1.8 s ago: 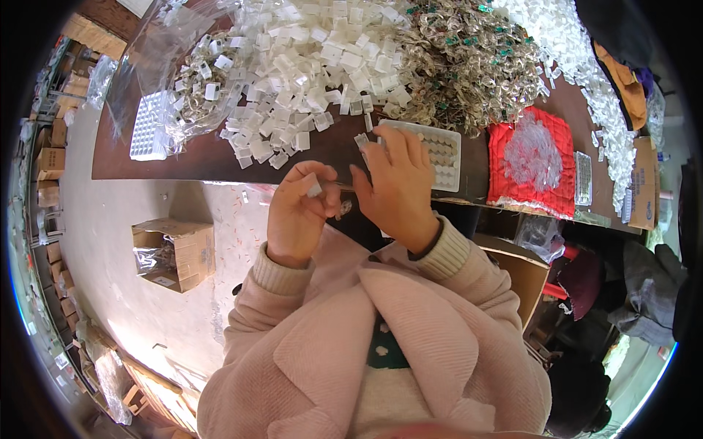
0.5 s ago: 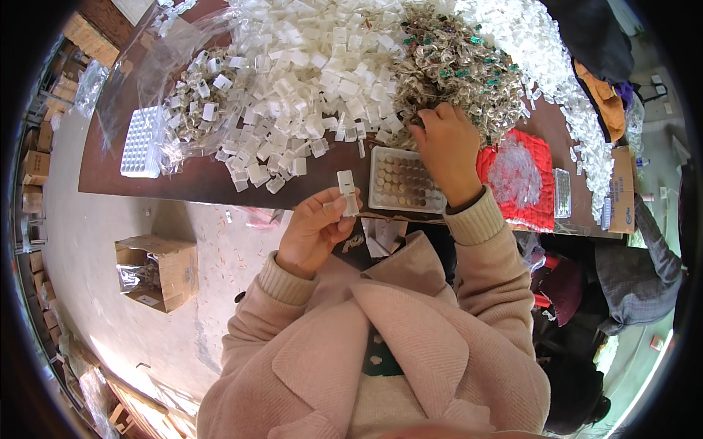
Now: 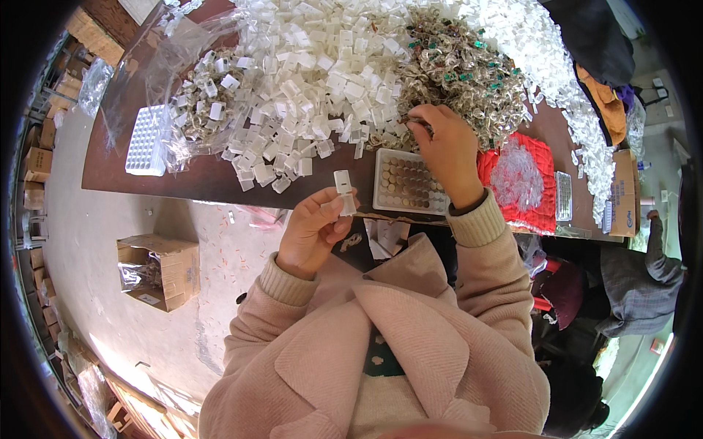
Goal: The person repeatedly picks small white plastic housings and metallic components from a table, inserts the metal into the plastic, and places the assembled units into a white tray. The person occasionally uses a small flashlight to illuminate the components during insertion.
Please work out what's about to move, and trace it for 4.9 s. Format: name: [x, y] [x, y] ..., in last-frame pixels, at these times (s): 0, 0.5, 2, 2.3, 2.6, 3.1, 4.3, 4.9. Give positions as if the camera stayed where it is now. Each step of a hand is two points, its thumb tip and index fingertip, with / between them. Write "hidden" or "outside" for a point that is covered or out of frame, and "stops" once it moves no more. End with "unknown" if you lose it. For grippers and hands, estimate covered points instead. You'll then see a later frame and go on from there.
white hinged plastic housing: [344, 191] [338, 187] [352, 184] [358, 193] [359, 201] [355, 178] [339, 177] [349, 187]
metallic LED wire component: [417, 123] [418, 128] [370, 215] [380, 207] [376, 213] [371, 204] [362, 210] [373, 211]
left hand: [335, 199]/[349, 190] [334, 196]/[343, 183] [359, 204]/[345, 188] [362, 216]/[354, 189] [368, 219]/[355, 196] [357, 206]/[343, 193] [344, 199]/[332, 190] [354, 207]/[337, 200]
right hand: [414, 123]/[416, 118] [412, 131]/[417, 122] [385, 217]/[379, 201] [393, 213]/[397, 200] [390, 216]/[389, 204] [379, 212]/[380, 197] [375, 222]/[388, 197] [378, 215]/[397, 196]

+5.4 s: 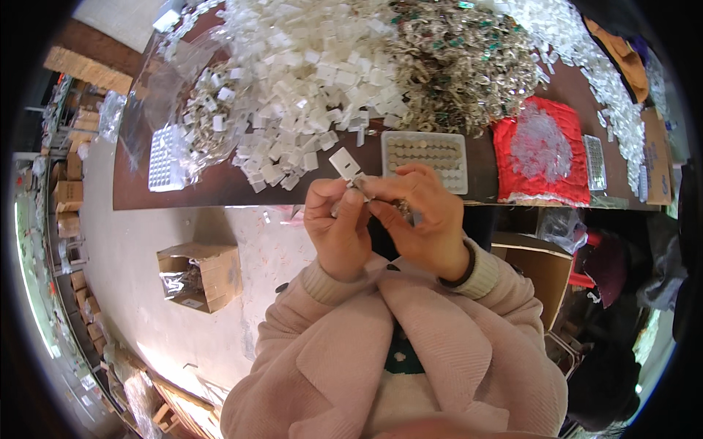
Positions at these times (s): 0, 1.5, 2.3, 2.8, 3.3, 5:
white hinged plastic housing: [349, 169] [415, 177] [384, 177] [384, 176] [402, 175] [407, 178]
metallic LED wire component: [366, 198] [418, 222] [401, 222] [397, 220] [408, 224] [412, 228]
left hand: [349, 194]/[339, 185] [401, 197]/[400, 189] [371, 190]/[372, 181] [370, 187]/[372, 181] [388, 193]/[390, 187] [392, 194]/[395, 190]
right hand: [378, 207]/[376, 191] [434, 202]/[428, 187] [425, 187]/[427, 177] [422, 184]/[424, 174] [414, 194]/[416, 182] [421, 198]/[419, 183]

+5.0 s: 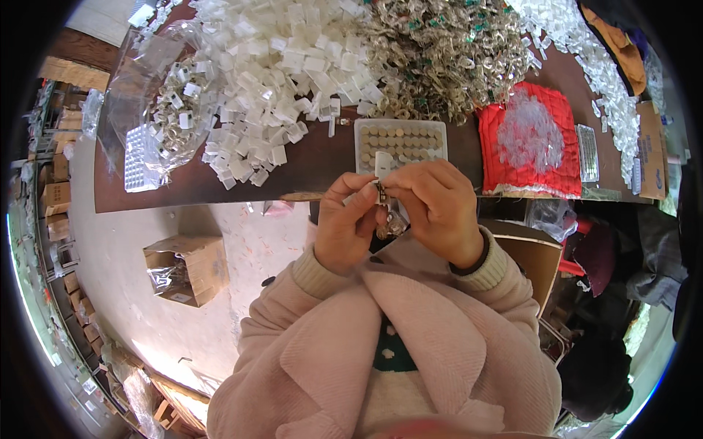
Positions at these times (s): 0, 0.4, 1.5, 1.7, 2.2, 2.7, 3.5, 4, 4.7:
white hinged plastic housing: [382, 170] [373, 163] [377, 188] [375, 186] [436, 208] [423, 201] [436, 203] [423, 204] [336, 182]
metallic LED wire component: [388, 224] [377, 217] [381, 234] [376, 234] [436, 248] [423, 242] [437, 240] [420, 242] [345, 224]
left hand: [365, 188]/[369, 184] [357, 180]/[362, 174] [355, 188]/[372, 176] [352, 186]/[367, 186] [425, 204]/[432, 199] [411, 190]/[421, 196] [424, 202]/[429, 186] [409, 199]/[411, 190] [321, 176]/[327, 166]
right hand: [396, 192]/[394, 177] [387, 209]/[383, 181] [393, 199]/[389, 190] [390, 199]/[389, 186] [472, 200]/[473, 188] [502, 164]/[507, 157] [485, 182]/[483, 178] [440, 201]/[441, 191] [375, 156]/[361, 143]

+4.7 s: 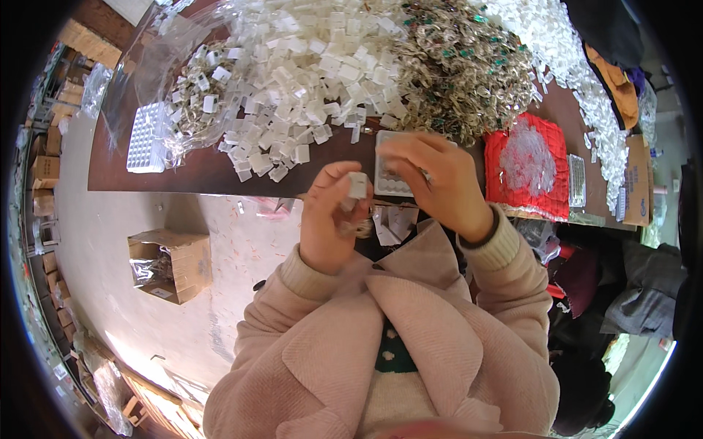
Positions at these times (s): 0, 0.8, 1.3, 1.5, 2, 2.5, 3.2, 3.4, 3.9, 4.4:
white hinged plastic housing: [357, 185] [325, 168] [314, 172] [322, 170] [338, 175] [342, 182] [345, 190] [345, 193] [343, 197] [340, 201]
white hinged plastic housing: hidden [340, 138] [332, 149] [339, 148] [371, 158] [367, 164] [360, 168] [364, 170] stops
metallic LED wire component: hidden hidden [376, 121] [404, 90] [419, 167] [407, 177] [389, 191] [390, 196] [380, 196] [385, 209]
left hand: [343, 179]/[349, 170] [344, 156]/[331, 138] [325, 162]/[330, 151] [343, 166]/[340, 151] [369, 170]/[354, 149] [372, 186]/[359, 165] [372, 193]/[355, 170] [374, 198]/[360, 176] [372, 197]/[355, 177] [367, 201]/[353, 180]
right hand: [398, 165]/[389, 151] [355, 131]/[355, 126] [375, 126]/[380, 121] [403, 98]/[403, 87] [395, 166]/[395, 152] [406, 196]/[389, 174] [398, 187]/[399, 177] [402, 188]/[403, 178] [393, 207]/[391, 187] [397, 200]/[411, 189]

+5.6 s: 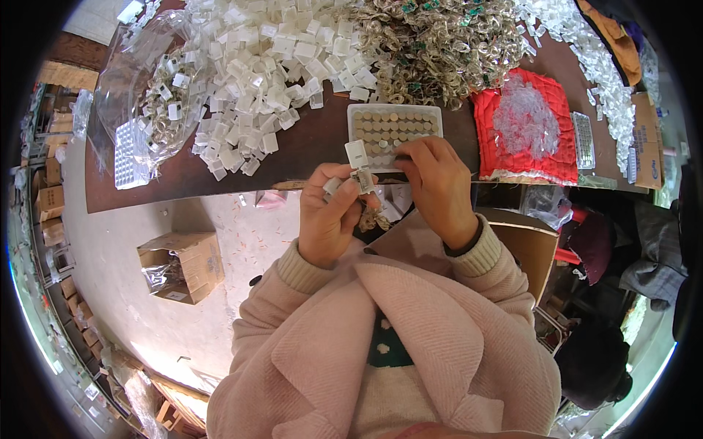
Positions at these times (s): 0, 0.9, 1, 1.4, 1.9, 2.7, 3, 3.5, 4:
white hinged plastic housing: [333, 187] [351, 184] [348, 182] [344, 181] [353, 180] [354, 186] [349, 181] [374, 185] [398, 189]
white hinged plastic housing: [359, 165] [382, 160] [379, 160] [373, 162] [382, 159] [388, 173] [376, 179] [374, 180] [427, 188]
metallic LED wire component: [373, 217] [386, 219] [383, 218] [382, 218] [391, 215] [391, 222] [392, 221] [391, 231] [430, 231]
left hand: [345, 182]/[346, 172] [367, 182]/[372, 169] [364, 179]/[368, 168] [359, 177]/[362, 168] [369, 179]/[371, 167] [367, 183]/[374, 173] [357, 174]/[369, 167] [363, 179]/[375, 167] [411, 183]/[429, 175]
right hand: [407, 163]/[404, 150] [392, 179]/[388, 167] [396, 179]/[393, 170] [423, 159]/[422, 146] [401, 171]/[403, 162] [389, 159]/[386, 148] [388, 198]/[385, 181] [395, 194]/[392, 182] [432, 201]/[443, 188]

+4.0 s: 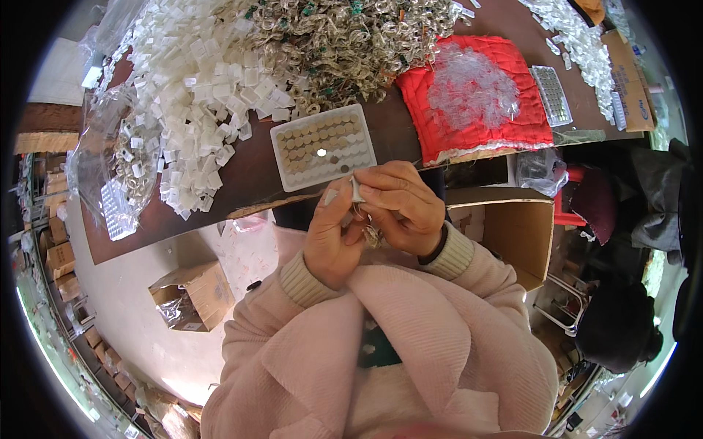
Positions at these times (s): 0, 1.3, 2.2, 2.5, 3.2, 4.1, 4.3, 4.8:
white hinged plastic housing: [330, 198] [322, 205] [301, 219] [179, 203] hidden hidden hidden hidden
white hinged plastic housing: [357, 191] [360, 197] [337, 217] [211, 182] hidden hidden hidden hidden
white hinged plastic housing: hidden hidden hidden hidden hidden [285, 184] [280, 177] [260, 166]
metallic LED wire component: [371, 233] [370, 229] [332, 242] [223, 212] hidden hidden hidden hidden
metallic LED wire component: hidden hidden hidden hidden hidden [336, 86] [339, 90] [301, 92]
left hand: [341, 189]/[360, 177] [345, 197]/[344, 186] [328, 213]/[326, 206] [203, 191]/[197, 183] [215, 164]/[208, 159] [281, 198]/[281, 181] [274, 192]/[277, 177] [256, 184]/[263, 161]
right hand: [367, 202]/[368, 188] [403, 177]/[401, 174] [347, 211]/[343, 204] [332, 205]/[328, 190] [330, 194]/[320, 185] [338, 92]/[328, 80] [337, 87]/[328, 75] [298, 92]/[300, 75]

